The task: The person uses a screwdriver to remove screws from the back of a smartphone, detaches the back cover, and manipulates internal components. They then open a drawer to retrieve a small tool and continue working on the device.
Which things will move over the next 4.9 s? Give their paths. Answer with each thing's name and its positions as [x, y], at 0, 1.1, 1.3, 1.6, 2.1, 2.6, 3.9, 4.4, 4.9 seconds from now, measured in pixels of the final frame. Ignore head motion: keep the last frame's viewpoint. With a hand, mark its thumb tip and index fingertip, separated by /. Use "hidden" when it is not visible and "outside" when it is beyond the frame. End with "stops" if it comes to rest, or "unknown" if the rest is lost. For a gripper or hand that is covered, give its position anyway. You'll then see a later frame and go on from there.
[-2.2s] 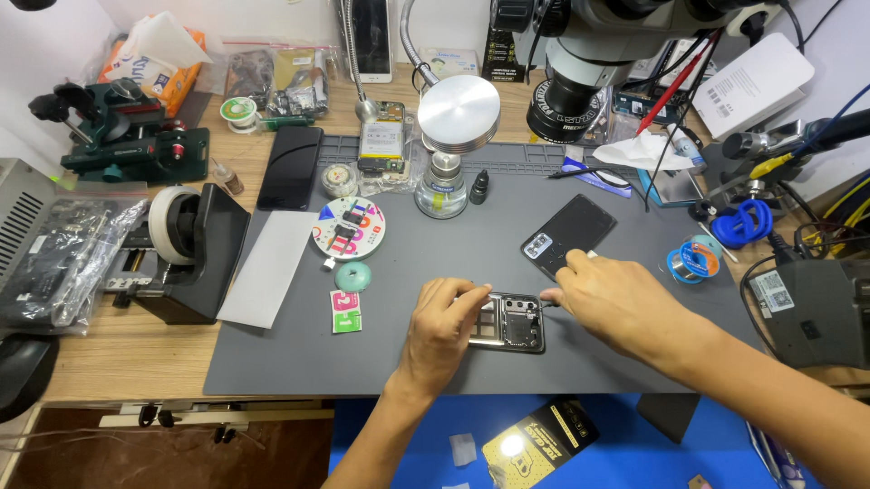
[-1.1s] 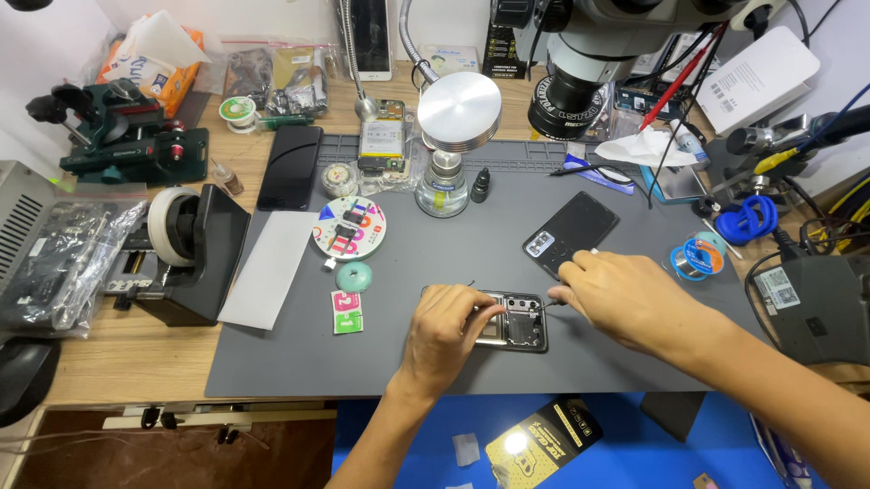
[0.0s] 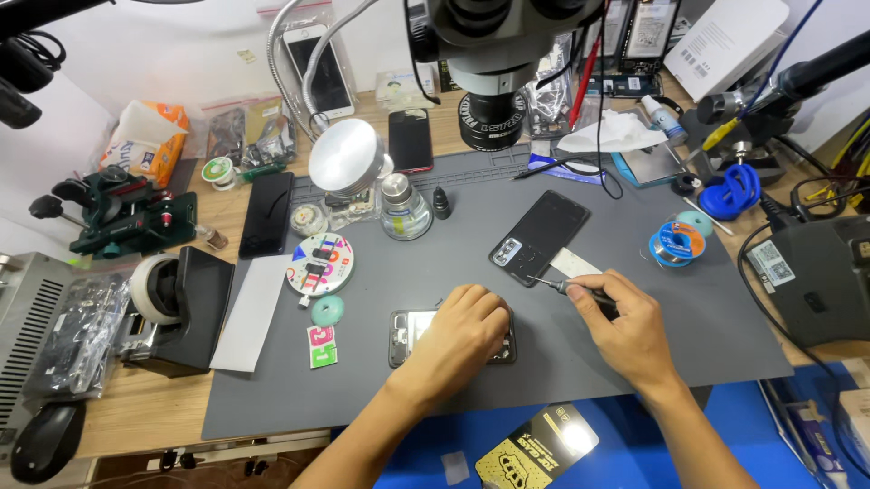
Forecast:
opened smartphone with exposed internals: [446, 338] [446, 338] [446, 338] [446, 338] [446, 338] [446, 338] [478, 337] stops
gray precision screwdriver: [582, 292] [625, 280] [624, 278] [622, 277] [624, 279] [613, 267] [531, 322] [522, 318] [525, 315]
left hand: [501, 329]/[494, 331] [528, 266]/[522, 264] [537, 260]/[533, 256] [537, 259]/[532, 256] [528, 255]/[534, 251] [479, 280]/[500, 268] [446, 340]/[445, 345] stops
right hand: [575, 290]/[570, 290] [616, 266]/[610, 267] [612, 268]/[607, 269] [613, 267]/[608, 268] [612, 266]/[609, 265] [613, 267]/[613, 257] [510, 327]/[523, 324] [498, 315]/[521, 326] [499, 315]/[524, 323]

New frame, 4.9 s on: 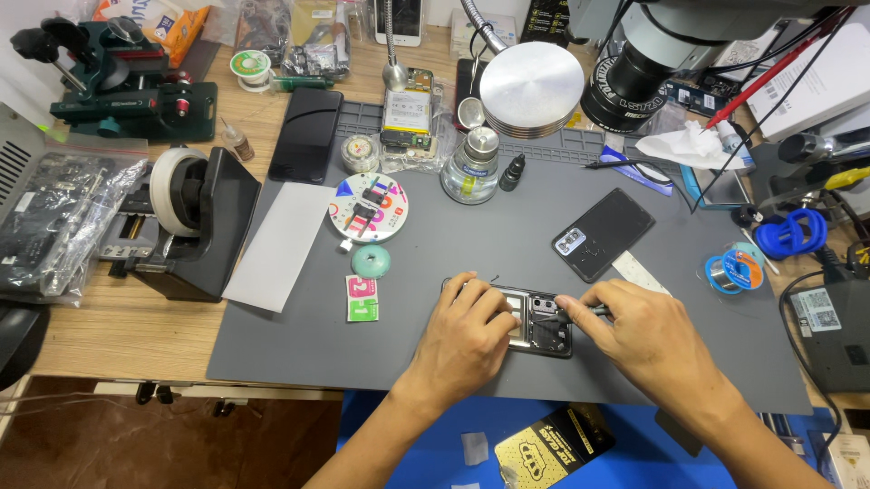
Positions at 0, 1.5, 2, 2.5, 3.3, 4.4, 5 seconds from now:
opened smartphone with exposed internals: [514, 319] [520, 317] [517, 321] [526, 316] [525, 318] [514, 287] [505, 283]
gray precision screwdriver: [593, 311] hidden hidden [591, 327] [708, 297] [718, 301] [710, 302]
left hand: [503, 317]/[508, 323] [528, 325]/[522, 322] [525, 322]/[525, 318] [546, 321]/[532, 323] [563, 265]/[562, 251] [507, 291]/[516, 278] [498, 287]/[492, 271]
right hand: [567, 306]/[586, 319] [550, 298]/[568, 296] [565, 323]/[548, 318] [591, 339]/[579, 321] [715, 309]/[715, 286] [712, 319]/[721, 301] [704, 318]/[708, 301]

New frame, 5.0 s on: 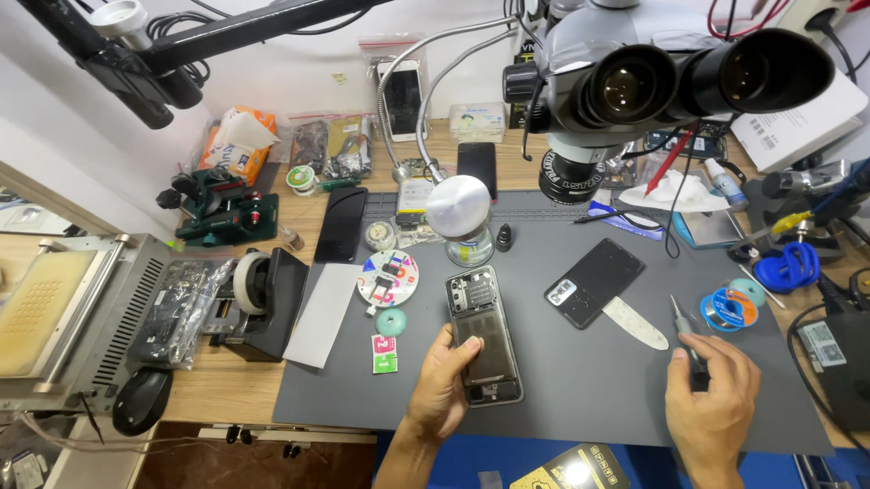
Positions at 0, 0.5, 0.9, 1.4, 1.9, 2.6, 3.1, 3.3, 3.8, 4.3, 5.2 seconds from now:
opened smartphone with exposed internals: [484, 336] [440, 323] [426, 316] [411, 281] [420, 257] [420, 275] [407, 286] [415, 288] [406, 282] [400, 273] [419, 272]
round silver gooseneck lamp: [458, 206] [458, 206] [458, 205] [429, 233] [467, 232] [471, 233] [463, 233] [444, 232] [454, 233] [463, 232] [471, 232]
left hand: [477, 340]/[476, 325] [439, 324]/[434, 308] [447, 318]/[430, 282] [430, 278]/[418, 254] [439, 253]/[409, 232] [441, 281]/[408, 232] [402, 271]/[412, 238] [408, 273]/[423, 237] [402, 264]/[407, 254] [415, 278]/[394, 244] [415, 284]/[409, 257]
right hand: [685, 355]/[685, 338] [635, 348]/[630, 332] [459, 246]/[475, 214] [425, 235]/[429, 229] [434, 240]/[461, 214] [470, 239]/[465, 224] [458, 238]/[456, 220] [442, 236]/[434, 241] [446, 239]/[445, 234] [454, 237]/[460, 225] [469, 243]/[462, 224]

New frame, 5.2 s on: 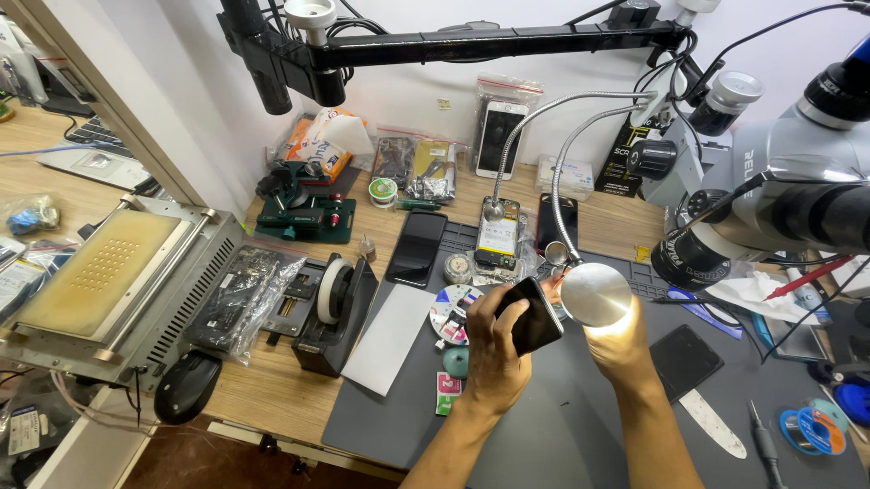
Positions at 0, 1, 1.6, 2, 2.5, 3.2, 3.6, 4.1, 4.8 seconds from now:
opened smartphone with exposed internals: [523, 321] [516, 312] [520, 352] [613, 430] [697, 474] [710, 458] [730, 459] [640, 430] [604, 435]
left hand: [509, 330]/[523, 304] [502, 310]/[529, 295] [546, 367]/[514, 320] [539, 382]/[581, 385] [651, 406]/[650, 419] [680, 365]/[670, 372] [674, 361]/[668, 354] [667, 475]/[647, 424] [556, 426]/[554, 386]
right hand: [570, 300]/[566, 279] [567, 302]/[568, 279] [592, 376]/[575, 326] outside/[640, 412] outside/[733, 458] outside/[761, 456] outside/[774, 457] outside/[665, 431] [675, 460]/[650, 439]

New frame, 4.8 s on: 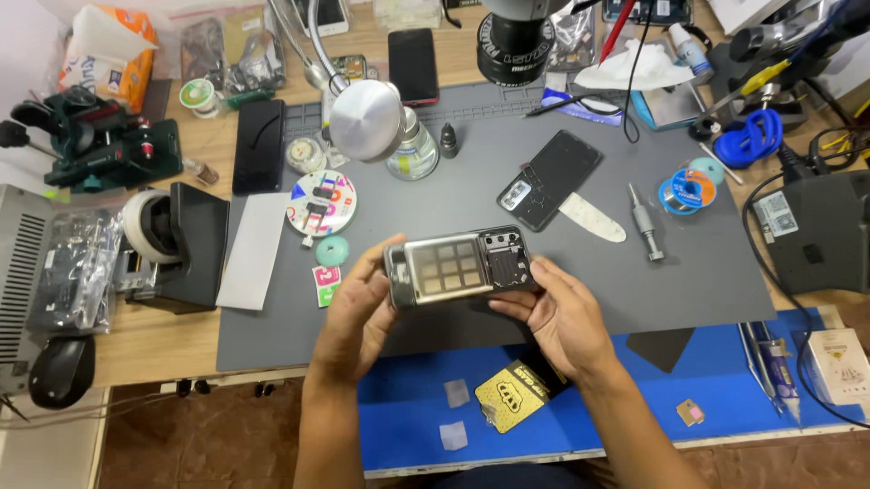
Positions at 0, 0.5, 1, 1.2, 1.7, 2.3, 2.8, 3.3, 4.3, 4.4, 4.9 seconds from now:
opened smartphone with exposed internals: [458, 268] [429, 256] [426, 260] [435, 259] [445, 252] [437, 251] [439, 252] [438, 255] [442, 266] [462, 274] [463, 249]
left hand: [386, 277]/[401, 239] [408, 259]/[386, 227] [394, 251]/[389, 231] [396, 246]/[397, 236] [404, 235]/[415, 242] [403, 237]/[389, 224] [406, 236]/[400, 231] [411, 241]/[393, 230] [434, 259]/[382, 226] [442, 268]/[402, 225] [379, 293]/[347, 236]
right hand: [536, 265]/[513, 254] [531, 312]/[519, 285] [547, 306]/[542, 296] [538, 293]/[532, 281] [500, 261]/[494, 256] [500, 266]/[493, 260] [504, 262]/[496, 254] [508, 261]/[507, 264] [521, 288]/[517, 260] [518, 301]/[502, 251] [461, 290]/[479, 235]

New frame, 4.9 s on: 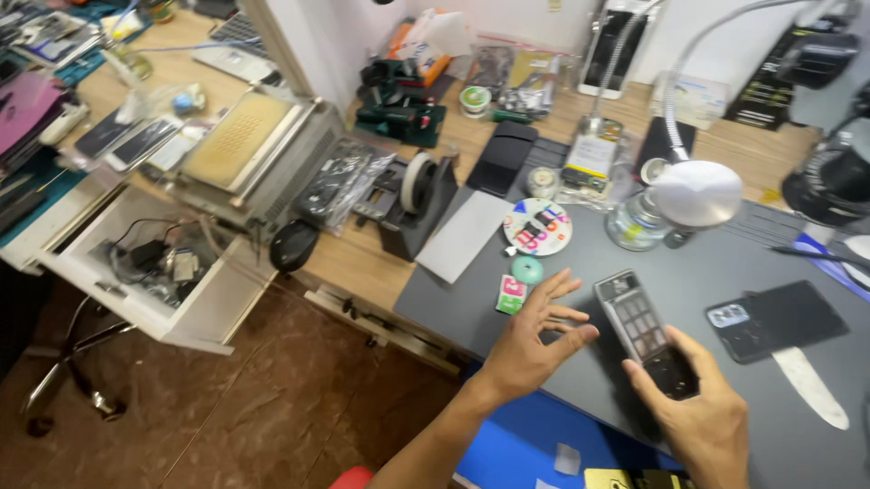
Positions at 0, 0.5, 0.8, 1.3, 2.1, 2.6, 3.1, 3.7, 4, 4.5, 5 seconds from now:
opened smartphone with exposed internals: [646, 334] [630, 307] [628, 307] [628, 307] [628, 307] hidden hidden hidden hidden hidden hidden
white tool drawer with lock: [381, 334] [381, 334] [374, 334] [367, 346] [326, 364] [312, 373] [305, 372] stops
left hand: [591, 333]/[570, 270] [371, 313]/[369, 317] [369, 322]/[372, 317] [314, 375]/[293, 369] [275, 356]/[279, 343] [269, 362]/[273, 351] [229, 363]/[230, 341] [222, 363]/[221, 341] [222, 363]/[216, 342] [229, 356]/[227, 337] [253, 351]/[255, 334]
right hand: [632, 369]/[671, 330] [608, 325]/[642, 305] [562, 320]/[576, 301] [455, 348]/[450, 340] [360, 456]/[377, 449] [336, 485]/outside [333, 429]/[345, 427] [338, 314]/[358, 327] [357, 302]/[358, 300] [373, 328]/[384, 310] [359, 324]/[374, 308]

